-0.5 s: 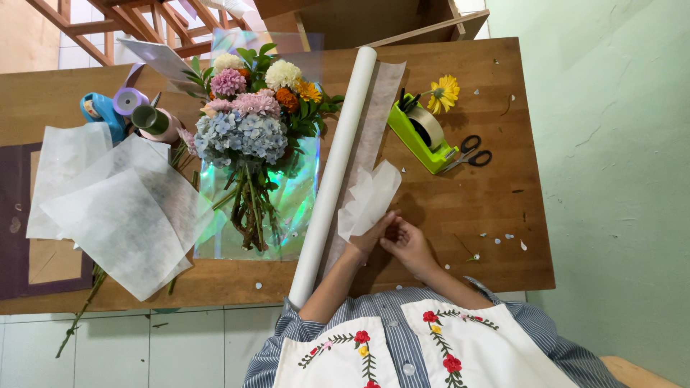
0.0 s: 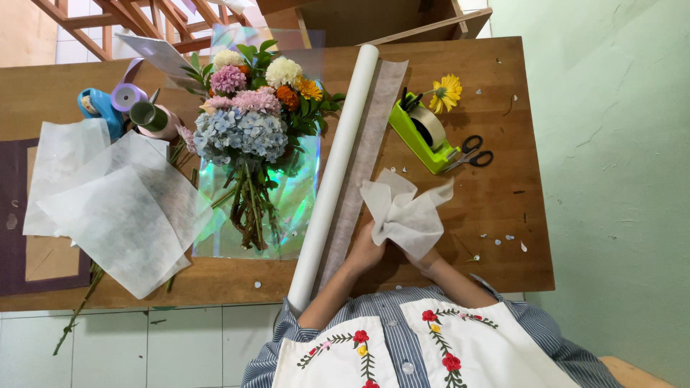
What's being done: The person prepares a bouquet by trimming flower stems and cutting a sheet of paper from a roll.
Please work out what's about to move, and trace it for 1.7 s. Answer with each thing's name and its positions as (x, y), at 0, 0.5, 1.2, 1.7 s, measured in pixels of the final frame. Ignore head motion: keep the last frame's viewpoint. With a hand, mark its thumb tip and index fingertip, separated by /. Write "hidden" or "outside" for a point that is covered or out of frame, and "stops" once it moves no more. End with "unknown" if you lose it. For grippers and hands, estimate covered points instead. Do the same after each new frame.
folded white tissue paper: (404, 213) (378, 200) (373, 231) (373, 231)
black-handled scissors: (468, 156) (468, 156) (440, 192) (429, 205)
left hand: (388, 233)/(396, 214) (362, 216)/(355, 223) (358, 206)/(352, 216) (354, 201)/(352, 209)
right hand: (385, 227)/(385, 214) (479, 175)/(486, 152) (442, 207)/(450, 195) (428, 212)/(425, 208)

